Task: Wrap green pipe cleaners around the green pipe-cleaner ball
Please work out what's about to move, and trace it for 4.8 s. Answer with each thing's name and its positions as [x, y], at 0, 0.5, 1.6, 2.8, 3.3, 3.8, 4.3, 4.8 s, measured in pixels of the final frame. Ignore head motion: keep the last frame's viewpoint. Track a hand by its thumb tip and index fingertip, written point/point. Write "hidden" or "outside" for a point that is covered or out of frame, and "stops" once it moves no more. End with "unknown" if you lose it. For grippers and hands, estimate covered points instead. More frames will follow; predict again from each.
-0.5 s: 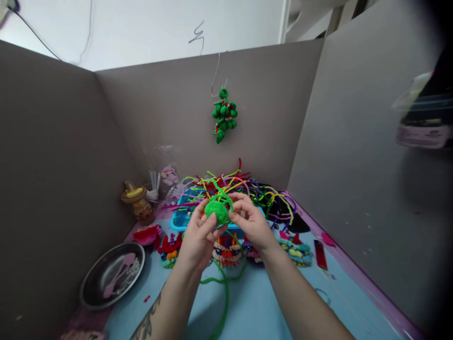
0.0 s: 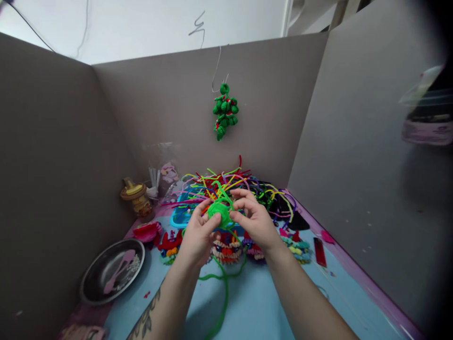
bright green pipe-cleaner ball: [220, 212] [218, 210] [219, 212] [220, 212] [226, 216] [232, 204] [230, 213] [229, 220]
left hand: [223, 213]/[212, 200] [218, 211]/[211, 201] [218, 213]/[212, 201] [222, 214]/[212, 200] [229, 218]/[219, 202] [221, 213]/[211, 204] [213, 210]/[210, 205] [213, 209]/[211, 204]
right hand: [229, 213]/[233, 214] [232, 206]/[233, 207] [230, 221]/[230, 226] [231, 213]/[233, 215] [234, 211]/[235, 214] [242, 199]/[242, 208] [241, 208]/[245, 216] [238, 213]/[242, 220]

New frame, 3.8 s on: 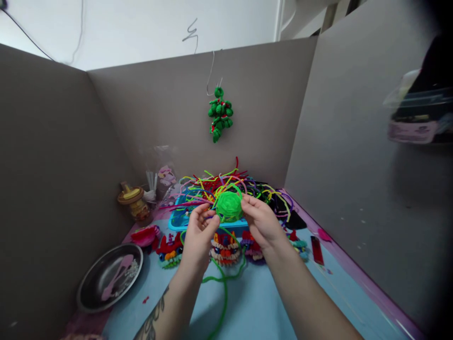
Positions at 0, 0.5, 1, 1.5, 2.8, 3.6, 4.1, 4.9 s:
bright green pipe-cleaner ball: [229, 205] [227, 215] [226, 221] [225, 207] [214, 211] [214, 212] [224, 216] [222, 214]
left hand: [218, 214]/[208, 206] [210, 212]/[207, 206] [210, 211]/[209, 205] [225, 219]/[209, 205] [224, 217]/[209, 203] [223, 218]/[212, 203] [230, 223]/[223, 205] [231, 225]/[222, 205]
right hand: [238, 200]/[239, 209] [237, 210]/[242, 217] [235, 214]/[239, 221] [234, 203]/[235, 209] [225, 211]/[224, 217] [246, 200]/[245, 201] [242, 204]/[239, 206] [238, 212]/[235, 216]

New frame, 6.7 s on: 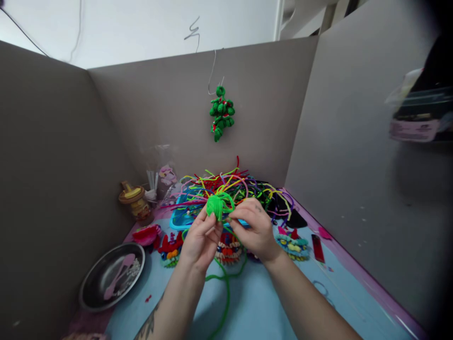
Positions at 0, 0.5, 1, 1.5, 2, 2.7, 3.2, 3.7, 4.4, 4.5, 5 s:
bright green pipe-cleaner ball: [217, 207] [218, 209] [219, 210] [220, 210] [220, 211] [226, 214] [220, 210] stops
left hand: [217, 215]/[212, 198] [219, 216]/[212, 199] [224, 216]/[214, 202] [227, 217]/[218, 202] [225, 216]/[216, 202] [232, 221]/[220, 206] [228, 218]/[217, 203] [227, 218]/[212, 200] unknown
right hand: [231, 217]/[229, 223] [232, 221]/[227, 226] [228, 217]/[230, 210] [228, 214]/[228, 213] [234, 211]/[231, 214] [242, 200]/[242, 206] [226, 213]/[228, 216] [232, 204]/[233, 210] [234, 214]/[233, 213] [232, 211]/[235, 210] [227, 212]/[233, 219]

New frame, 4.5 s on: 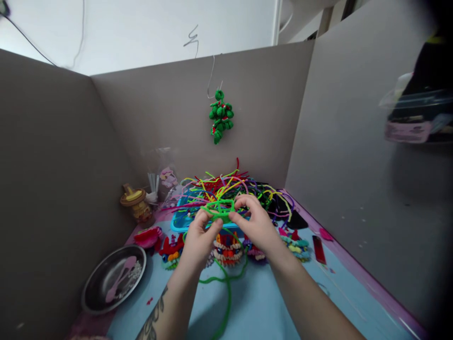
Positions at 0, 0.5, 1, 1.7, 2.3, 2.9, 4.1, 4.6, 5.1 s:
right hand: [231, 213]/[234, 211] [226, 213]/[233, 221] [228, 214]/[234, 221] [230, 213]/[235, 219] [228, 215]/[231, 220] [227, 214]/[232, 220] [227, 216]/[232, 222] stops

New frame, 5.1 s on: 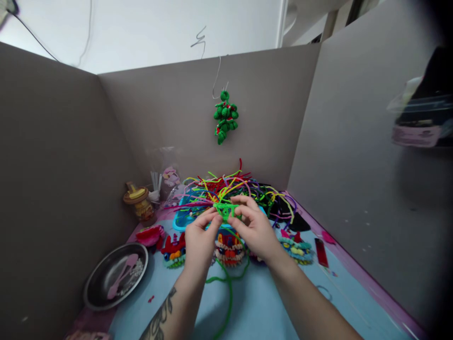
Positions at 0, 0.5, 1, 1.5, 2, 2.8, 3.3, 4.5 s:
bright green pipe-cleaner ball: [226, 212] [224, 209] [224, 208] [223, 208] [226, 207] [230, 209] [217, 210] [226, 221]
left hand: [221, 216]/[222, 214] [223, 216]/[224, 223] [224, 216]/[227, 216] [224, 218]/[225, 221] [222, 217]/[218, 212] [220, 213]/[213, 210] [209, 210]/[210, 204] [226, 224]/[225, 218]
right hand: [229, 217]/[233, 223] [229, 216]/[230, 219] [231, 214]/[230, 217] [231, 216]/[230, 219] [232, 213]/[233, 217] [237, 205]/[240, 213] [242, 202]/[238, 204] [231, 215]/[233, 219]

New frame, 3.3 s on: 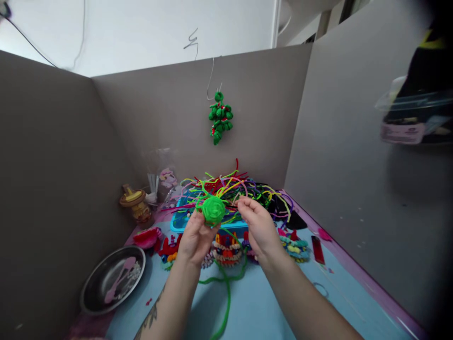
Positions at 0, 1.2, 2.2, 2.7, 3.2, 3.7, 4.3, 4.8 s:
bright green pipe-cleaner ball: [213, 211] [222, 222] [230, 202] [215, 208] [221, 216] [225, 226] [226, 208] [220, 209]
left hand: [204, 211]/[206, 205] [222, 224]/[221, 218] [217, 216]/[211, 208] [212, 212]/[204, 203] [219, 221]/[215, 206] [222, 230]/[222, 214] [222, 216]/[215, 209] [220, 215]/[209, 206]
right hand: [237, 203]/[234, 204] [227, 215]/[229, 220] [239, 204]/[241, 202] [226, 213]/[227, 208] [233, 214]/[234, 215] [232, 217]/[234, 216] [235, 204]/[236, 211] [223, 215]/[224, 217]

